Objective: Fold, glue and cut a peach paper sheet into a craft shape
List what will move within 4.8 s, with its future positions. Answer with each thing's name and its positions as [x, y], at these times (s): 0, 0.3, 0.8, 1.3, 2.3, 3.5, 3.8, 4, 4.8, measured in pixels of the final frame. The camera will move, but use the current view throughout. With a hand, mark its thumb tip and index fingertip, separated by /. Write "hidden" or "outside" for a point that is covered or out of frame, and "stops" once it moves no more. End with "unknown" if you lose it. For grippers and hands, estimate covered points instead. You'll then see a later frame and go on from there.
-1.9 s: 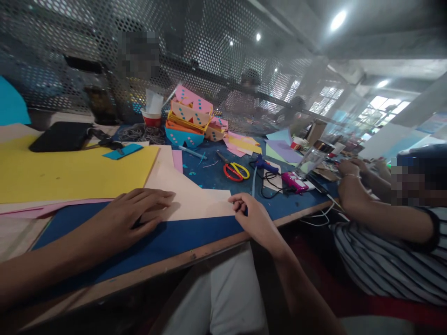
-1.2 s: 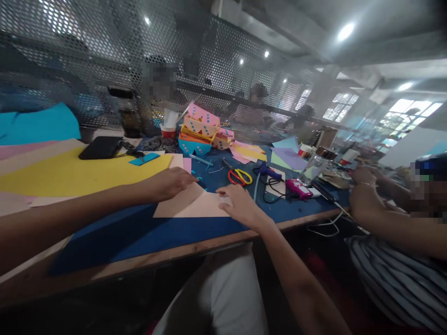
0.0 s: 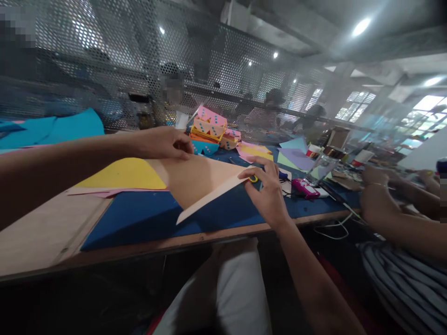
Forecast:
folded peach paper sheet: [197, 181] [184, 196] [183, 222] [182, 226] [186, 229] [187, 230] [183, 231] stops
left hand: [191, 158]/[191, 158] [177, 170]/[183, 170] [168, 206]/[177, 200] [162, 207]/[169, 205] [207, 201]/[213, 193] [208, 203]/[213, 190] [208, 208]/[213, 190] stops
right hand: [248, 180]/[241, 178] [248, 182]/[242, 180] [236, 186]/[231, 189] [229, 179]/[226, 176] [224, 180]/[226, 188] [225, 184]/[226, 187] [225, 186]/[224, 190] [227, 190]/[224, 191] [230, 191]/[226, 195]

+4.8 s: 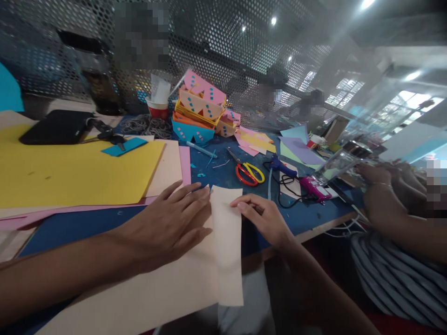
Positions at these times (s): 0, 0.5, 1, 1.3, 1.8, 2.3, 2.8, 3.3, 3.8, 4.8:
folded peach paper sheet: [168, 277] [165, 280] [161, 286] [163, 288] [162, 285] [158, 288] [156, 292] [155, 293] [161, 265] [171, 248]
peach paper strip: hidden [232, 238] [225, 239] [223, 238] [232, 234] [229, 238] [231, 238] [233, 234] stops
left hand: [207, 229]/[215, 200] [208, 239]/[212, 211] [205, 246]/[211, 210] [204, 248]/[212, 213] [203, 251]/[212, 216] [204, 249]/[212, 215] [206, 258]/[212, 222] [204, 260]/[212, 223] [210, 271]/[216, 224] [205, 272]/[213, 226]
right hand: [239, 204]/[233, 208] [241, 212]/[231, 213] [240, 213]/[231, 212] [245, 213]/[232, 209] [241, 214]/[235, 211] [242, 216]/[234, 215] [242, 219]/[235, 220] [245, 221]/[238, 222] [246, 215]/[239, 217] [248, 218]/[239, 220]

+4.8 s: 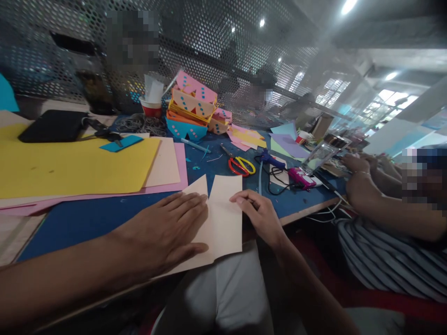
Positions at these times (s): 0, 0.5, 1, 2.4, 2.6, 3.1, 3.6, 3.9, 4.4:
folded peach paper sheet: [171, 228] [173, 215] [171, 215] [172, 212] [171, 213] [168, 208] stops
peach paper strip: [226, 214] [226, 209] [228, 206] [229, 209] [229, 208] [229, 204] [230, 203] [231, 205] [233, 204]
left hand: [202, 247]/[209, 210] [197, 267]/[211, 215] [199, 257]/[210, 214] unknown
right hand: [238, 200]/[232, 203] [237, 191]/[231, 197] [239, 204]/[231, 204] [240, 203]/[235, 214] [240, 204]/[232, 209] [244, 200]/[234, 206] [241, 204]/[234, 213] [245, 205]/[234, 210] [245, 209]/[236, 219]

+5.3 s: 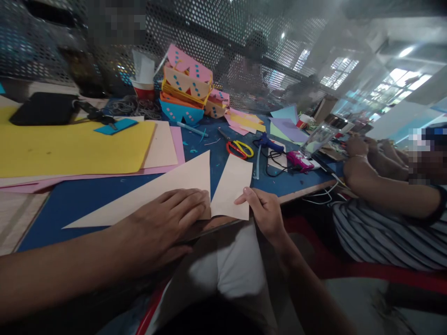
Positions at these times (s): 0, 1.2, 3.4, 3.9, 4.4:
peach paper strip: [233, 188] [234, 188] [241, 117] [241, 111] [244, 114]
right hand: [246, 189]/[234, 201] [247, 195]/[236, 201] [242, 122]/[244, 122] [237, 128]/[239, 125] [233, 127]/[235, 123]

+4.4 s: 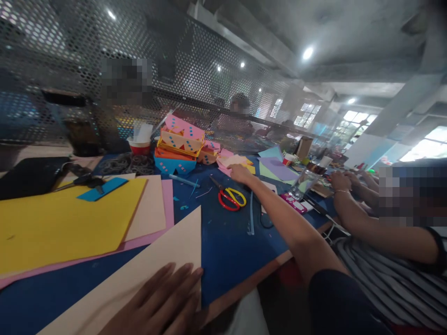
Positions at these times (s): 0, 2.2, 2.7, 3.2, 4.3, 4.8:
folded peach paper sheet: [154, 268] [129, 193] [125, 193] [121, 192] hidden [124, 195]
left hand: [188, 329]/[206, 300] [109, 206]/[108, 208] unknown
right hand: [226, 174]/[227, 169] [198, 188]/[195, 194] [199, 189]/[197, 191] [196, 206]/[183, 203] [201, 203]/[185, 195] [203, 202]/[186, 195]

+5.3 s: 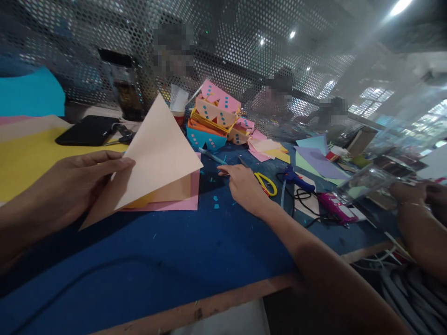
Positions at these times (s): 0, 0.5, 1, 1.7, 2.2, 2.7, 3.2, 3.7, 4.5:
right hand: [232, 181]/[217, 170] [232, 181]/[215, 170] [228, 183]/[211, 172] [231, 181]/[217, 171] [227, 191]/[215, 193] [228, 188]/[217, 190] [228, 193]/[218, 199] stops

